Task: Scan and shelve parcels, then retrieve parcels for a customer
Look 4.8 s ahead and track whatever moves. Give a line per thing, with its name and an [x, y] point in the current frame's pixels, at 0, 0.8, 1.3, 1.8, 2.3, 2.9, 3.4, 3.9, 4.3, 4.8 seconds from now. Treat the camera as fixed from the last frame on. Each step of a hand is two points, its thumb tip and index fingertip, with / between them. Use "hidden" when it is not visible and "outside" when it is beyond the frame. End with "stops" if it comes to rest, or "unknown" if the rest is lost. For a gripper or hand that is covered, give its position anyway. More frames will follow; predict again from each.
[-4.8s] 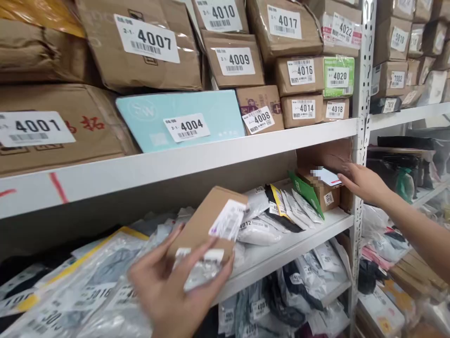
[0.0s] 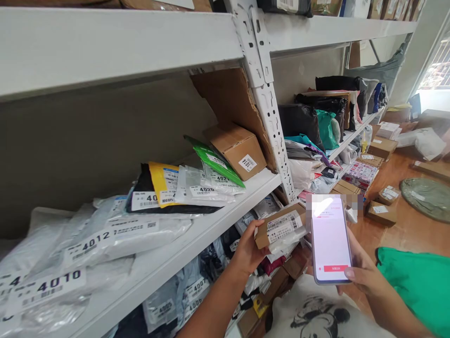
small cardboard box with white mailer bag: [281, 229] [294, 221] [334, 215] [384, 212] [409, 204] [423, 176] [449, 158] outside outside outside
smartphone: [330, 238] [339, 252] [387, 253] outside outside outside outside outside outside outside
left hand: [265, 220]/[272, 217] [280, 216]/[278, 210] [320, 210]/[314, 201] [363, 205]/[369, 207] [388, 209]/[393, 206] [403, 176]/[405, 176] unknown
right hand: [345, 274]/[333, 216] [335, 288]/[350, 231] [391, 278]/[392, 235] outside outside outside outside outside outside outside

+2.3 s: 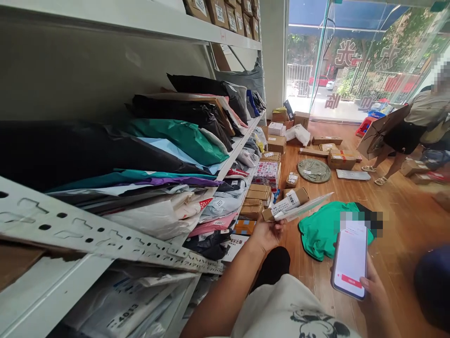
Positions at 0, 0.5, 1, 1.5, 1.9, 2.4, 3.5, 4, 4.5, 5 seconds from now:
small cardboard box with white mailer bag: [290, 205] [294, 173] [304, 154] [311, 139] [321, 140] [322, 144] [324, 141] [323, 140] [323, 140] hidden
smartphone: [351, 256] [342, 228] [333, 162] [330, 145] [339, 154] [344, 159] stops
left hand: [278, 218]/[280, 213] [284, 178]/[284, 178] unknown
right hand: [360, 273]/[357, 242] [343, 233]/[346, 220] [340, 161]/[333, 159] [323, 146]/[326, 146] [332, 157]/[333, 155] [334, 163]/[337, 161] stops

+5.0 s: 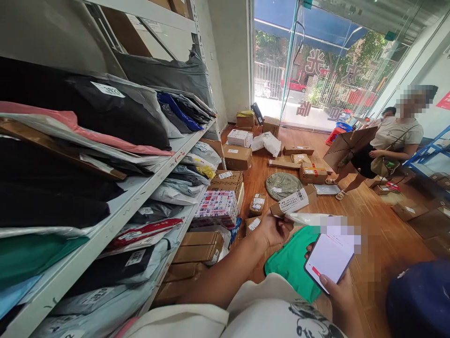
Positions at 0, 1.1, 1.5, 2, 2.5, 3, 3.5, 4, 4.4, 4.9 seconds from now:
small cardboard box with white mailer bag: hidden [297, 203] [299, 203] [300, 204] [300, 205] [300, 204] [300, 202] [300, 202] [280, 203] [273, 220]
smartphone: [330, 259] [332, 259] [335, 259] [335, 262] [335, 262] [335, 261] [336, 258] [336, 257] [330, 248] [327, 250]
right hand: [318, 275]/[320, 254] [322, 275]/[323, 255] [326, 277]/[325, 250] [327, 277]/[326, 253] [328, 278]/[325, 250] [327, 277]/[326, 246] [329, 274]/[329, 244] [332, 276]/[329, 239] [340, 241]/[334, 231] [325, 274]/[328, 234]

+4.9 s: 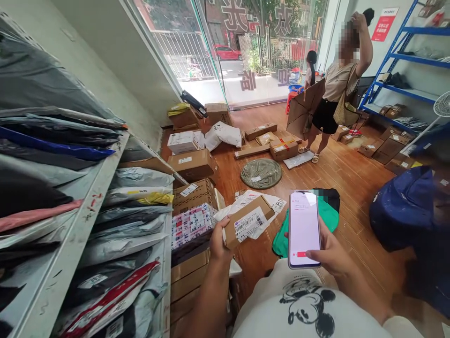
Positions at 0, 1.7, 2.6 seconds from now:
smartphone: [304, 228] [298, 234] [304, 240]
right hand: [305, 256]/[303, 210] [306, 218]/[301, 217] [309, 235]/[308, 221]

